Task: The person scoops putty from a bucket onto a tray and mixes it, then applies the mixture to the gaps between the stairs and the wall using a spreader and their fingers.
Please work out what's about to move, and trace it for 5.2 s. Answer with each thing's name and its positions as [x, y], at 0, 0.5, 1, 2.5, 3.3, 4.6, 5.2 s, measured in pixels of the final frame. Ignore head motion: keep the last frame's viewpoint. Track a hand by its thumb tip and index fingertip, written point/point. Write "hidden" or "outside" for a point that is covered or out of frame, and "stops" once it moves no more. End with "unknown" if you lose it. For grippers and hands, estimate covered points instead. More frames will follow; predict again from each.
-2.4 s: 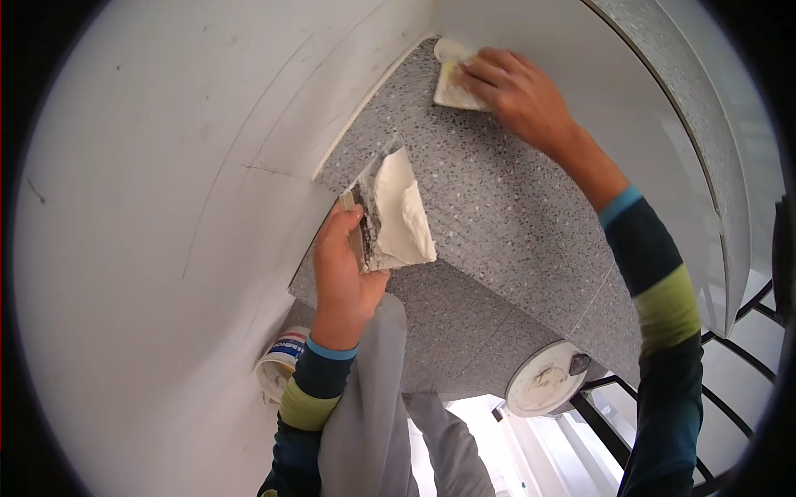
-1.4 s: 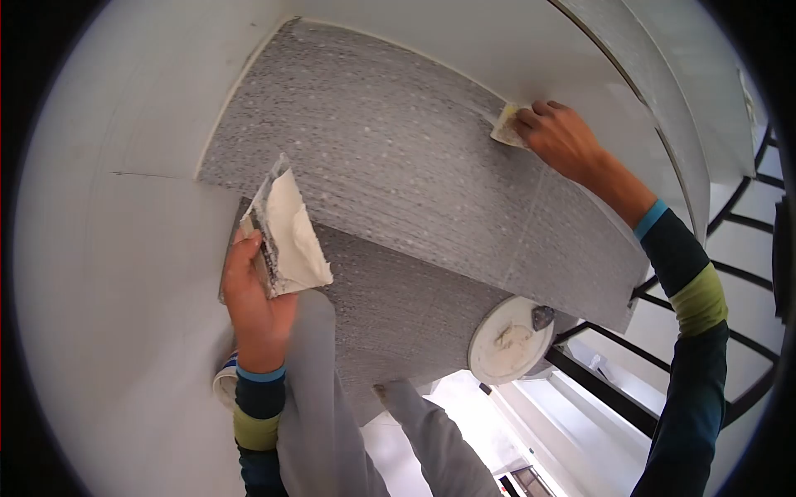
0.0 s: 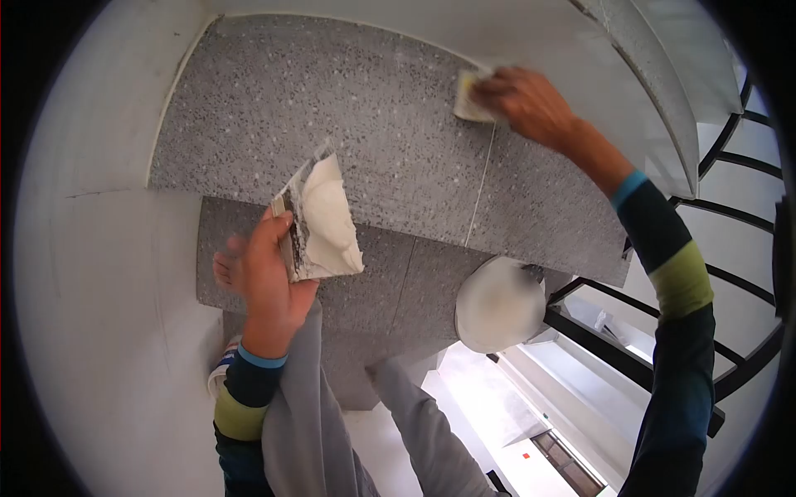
wide metal putty scraper: [318, 220] [352, 211] [342, 182] [372, 214] [323, 205] [299, 194] [248, 185]
yellow plastic spreader: [475, 97] [463, 219] [453, 248] [419, 224] [483, 321] [494, 328] [471, 335]
left hand: [278, 208]/[298, 189] [314, 208]/[327, 193] [300, 207]/[301, 177] [356, 234]/[353, 201] [285, 193]/[300, 168] [269, 186]/[283, 167] [217, 187]/[224, 170]
right hand: [489, 100]/[485, 94] [457, 223]/[451, 188] [459, 256]/[445, 232] [423, 234]/[408, 220] [484, 330]/[482, 326] [476, 330]/[506, 334] [390, 119]/[354, 87]

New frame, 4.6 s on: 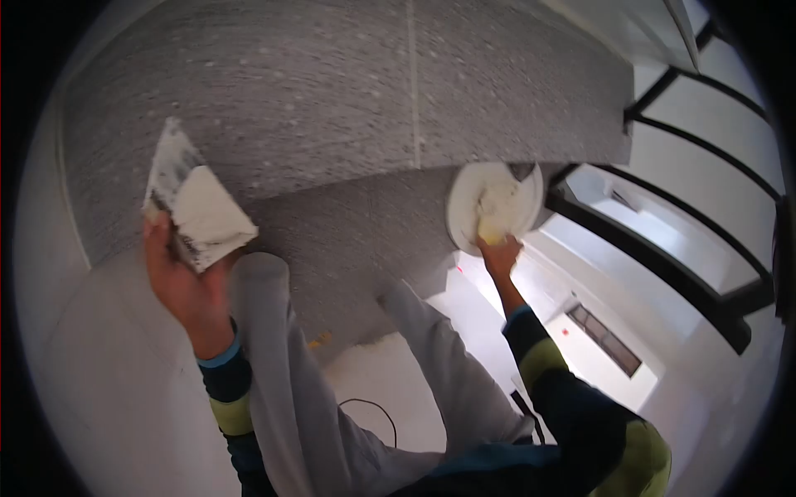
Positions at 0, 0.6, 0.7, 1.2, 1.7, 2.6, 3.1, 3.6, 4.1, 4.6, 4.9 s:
wide metal putty scraper: [195, 205] [147, 227] [143, 232] [133, 242] [151, 234] [178, 224] [170, 211] [156, 213] [172, 212] [197, 210] [218, 209]
left hand: [158, 223]/[166, 187] [125, 248]/[122, 225] [124, 258]/[121, 229] [115, 264]/[113, 237] [127, 259]/[126, 229] [144, 236]/[151, 199] [140, 229]/[147, 194] [131, 229]/[134, 199] [138, 232]/[144, 196] [159, 225]/[168, 187] [176, 207]/[194, 170]
right hand: [474, 236]/[508, 231] [243, 63]/[178, 58] [149, 63]/[111, 69] unknown

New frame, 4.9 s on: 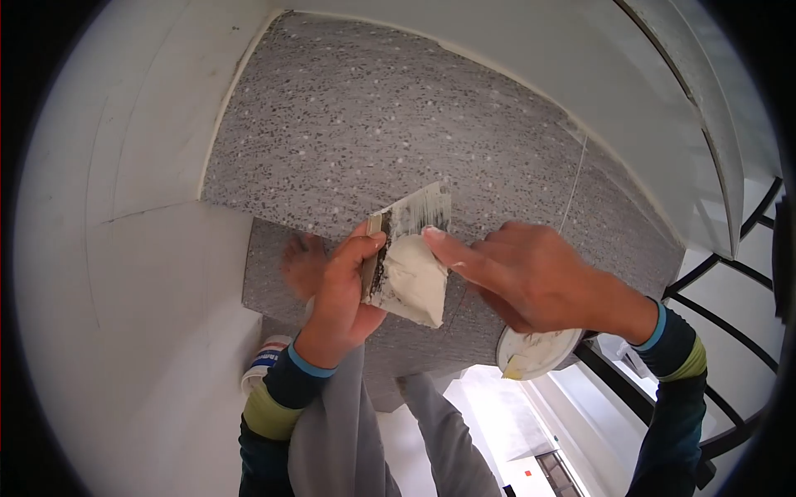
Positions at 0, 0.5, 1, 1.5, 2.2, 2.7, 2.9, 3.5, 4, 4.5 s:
wide metal putty scraper: [410, 255] [353, 221] [364, 237] [503, 348] [539, 478] outside outside outside [251, 441] [225, 432]
left hand: [373, 227]/[400, 209] [317, 206]/[343, 196] [334, 224]/[362, 214] [487, 333]/[507, 309] [525, 489]/[549, 440] outside outside outside [179, 432]/[184, 392] [141, 408]/[156, 362]
right hand: [486, 287]/[432, 228] [489, 66]/[432, 41] [626, 172]/[599, 144] [552, 403]/[618, 373] [617, 483]/[638, 495] outside unknown

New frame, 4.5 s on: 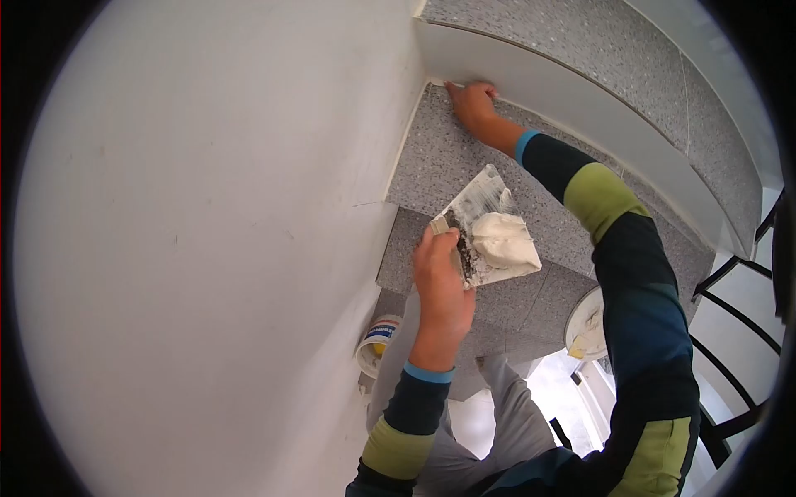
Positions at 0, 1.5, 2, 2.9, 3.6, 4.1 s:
wide metal putty scraper: [486, 231] [504, 224] [519, 236] [577, 289] [539, 256] [518, 248]
left hand: [450, 230]/[459, 217] [463, 222]/[472, 203] [480, 233]/[489, 213] [559, 277]/[570, 266] [516, 256]/[524, 240] [488, 244]/[495, 228]
right hand: [472, 97]/[447, 78] [452, 94]/[431, 74] [514, 108]/[492, 87] [615, 332]/[621, 283] [626, 284]/[616, 271] [546, 128]/[524, 103]

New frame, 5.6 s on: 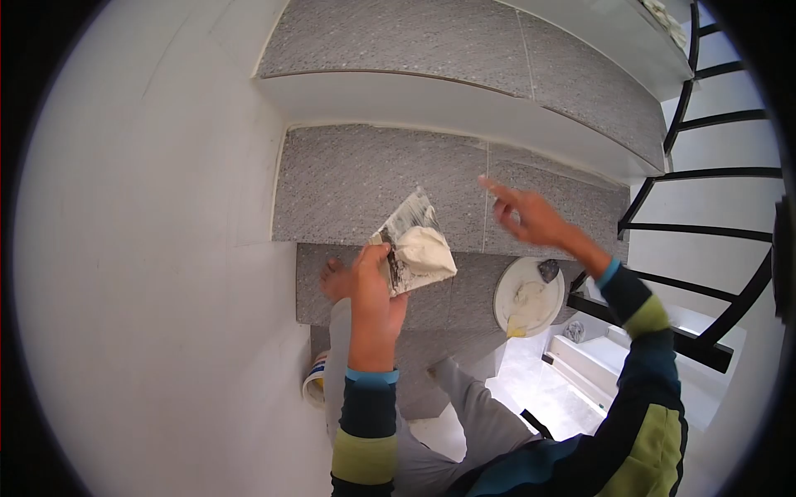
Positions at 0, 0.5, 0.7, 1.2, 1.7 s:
wide metal putty scraper: [413, 245] [425, 251] [402, 247] [382, 240] [315, 241]
left hand: [378, 242]/[392, 231] [395, 242]/[409, 232] [363, 242]/[380, 224] [350, 239]/[362, 219] [289, 250]/[300, 237]
right hand: [501, 217]/[483, 177] [485, 245]/[448, 223] [473, 230]/[436, 218] [440, 216]/[413, 215] [317, 135]/[295, 124]

